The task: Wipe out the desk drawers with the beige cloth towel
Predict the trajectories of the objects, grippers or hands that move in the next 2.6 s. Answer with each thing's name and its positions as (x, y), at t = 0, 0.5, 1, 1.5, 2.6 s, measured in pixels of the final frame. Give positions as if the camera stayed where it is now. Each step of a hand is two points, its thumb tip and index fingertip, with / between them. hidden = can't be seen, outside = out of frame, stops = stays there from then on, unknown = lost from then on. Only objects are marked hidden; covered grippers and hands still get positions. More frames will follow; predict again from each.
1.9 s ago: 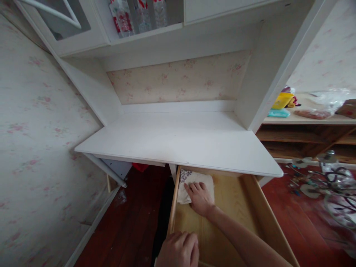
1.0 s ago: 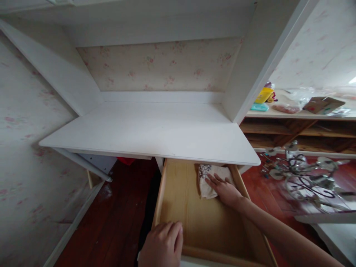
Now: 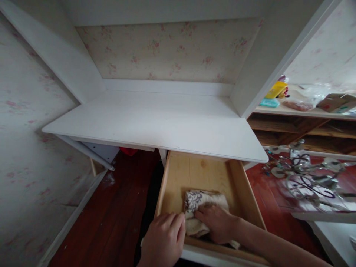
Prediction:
beige patterned cloth towel: (205, 209) (181, 191) (184, 166) (218, 172) (182, 200)
right hand: (211, 235)/(198, 220) (175, 208)/(172, 196) (180, 176)/(172, 164) (225, 183)/(207, 170) (175, 215)/(171, 203)

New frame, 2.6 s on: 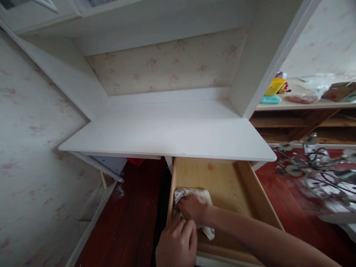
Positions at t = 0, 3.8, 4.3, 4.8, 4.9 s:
beige patterned cloth towel: (193, 208) (229, 197) (226, 183) (232, 173) (228, 170)
right hand: (187, 223)/(182, 211) (241, 208)/(220, 190) (236, 193)/(225, 176) (230, 173)/(233, 168) (227, 169)/(229, 164)

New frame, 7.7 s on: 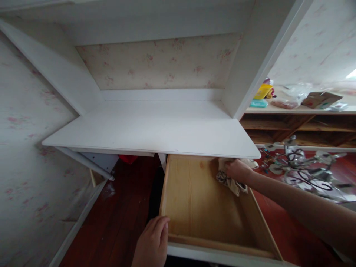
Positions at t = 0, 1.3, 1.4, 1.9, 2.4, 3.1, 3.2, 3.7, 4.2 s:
beige patterned cloth towel: (231, 176) (171, 165) (170, 165) (168, 222) (205, 215) (249, 208) (248, 196) (237, 172) (257, 207)
wooden drawer with white front: (210, 206) (210, 206) (210, 206) (210, 206) (210, 206) (210, 206) (210, 206) (210, 206) (204, 188)
left hand: (165, 223)/(170, 220) (163, 224)/(169, 223) (162, 224)/(168, 219) (140, 228)/(143, 218) (183, 237)/(187, 228) (181, 234)/(184, 226) (180, 233)/(184, 226) (177, 232)/(182, 226) (179, 199)/(184, 194)
right hand: (231, 173)/(231, 176) (170, 169)/(167, 166) (170, 170)/(166, 166) (177, 252)/(163, 243) unknown

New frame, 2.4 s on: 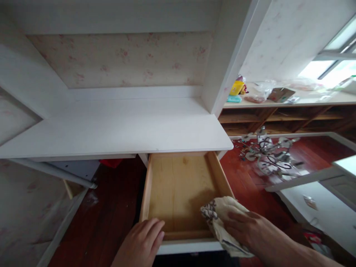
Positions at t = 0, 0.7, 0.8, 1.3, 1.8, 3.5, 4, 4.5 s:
beige patterned cloth towel: (184, 210) (224, 195) (223, 185) (214, 164) (229, 194) hidden (201, 169) hidden
wooden drawer with white front: (186, 200) (186, 200) (186, 200) (186, 200) (183, 184) (181, 161) stops
left hand: (161, 235)/(166, 226) (160, 232)/(164, 224) (159, 232)/(164, 224) (155, 231)/(161, 225) (157, 199)/(161, 193) (162, 168)/(159, 158) (135, 137)/(136, 133) (134, 138)/(132, 134)

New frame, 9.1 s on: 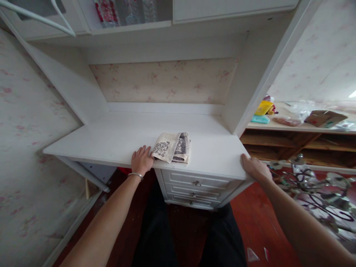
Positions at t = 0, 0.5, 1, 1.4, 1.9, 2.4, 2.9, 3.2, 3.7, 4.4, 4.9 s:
left hand: (151, 155)/(150, 148) (151, 154)/(150, 147) (151, 155)/(150, 147) (151, 155)/(150, 147) (151, 155)/(150, 147) (151, 155)/(150, 147) (151, 155)/(150, 147) (151, 154)/(150, 147) (151, 155)/(150, 148) (151, 155)/(151, 147) (169, 145)/(166, 146)
right hand: (243, 154)/(249, 162) (243, 155)/(248, 162) (243, 155)/(248, 162) (243, 155)/(249, 162) (243, 155)/(249, 162) (243, 155)/(248, 162) (244, 155)/(248, 162) (243, 155)/(249, 162) (243, 155)/(248, 162) (249, 159)/(251, 162) (218, 212)/(217, 213)

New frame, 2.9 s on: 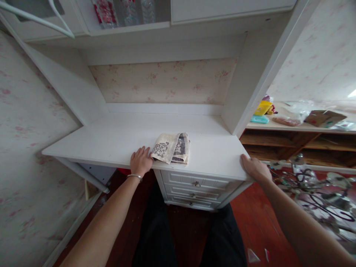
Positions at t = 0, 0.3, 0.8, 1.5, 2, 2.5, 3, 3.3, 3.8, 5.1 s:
beige patterned cloth towel: (171, 148) (171, 148) (171, 148) (171, 148) (172, 148) (162, 121) (169, 148) (169, 147) (168, 146) (173, 154)
wooden drawer with white front: (196, 182) (196, 182) (196, 182) (196, 182) (196, 182) (196, 182) (196, 182) (195, 181) (196, 182) (202, 195)
left hand: (150, 155)/(149, 148) (150, 155)/(149, 148) (150, 155)/(149, 148) (150, 155)/(150, 148) (168, 146)/(165, 147) (162, 135)/(166, 130) (173, 163)/(174, 149) (176, 159)/(173, 143) (180, 153)/(182, 152) (173, 162)/(176, 162)
right hand: (243, 155)/(247, 163) (242, 155)/(248, 162) (242, 155)/(247, 162) (248, 159)/(250, 162) (217, 213)/(216, 214) (195, 188)/(193, 181) (195, 183)/(192, 185) (195, 184)/(192, 187) (195, 185)/(192, 186) (197, 209)/(193, 211)

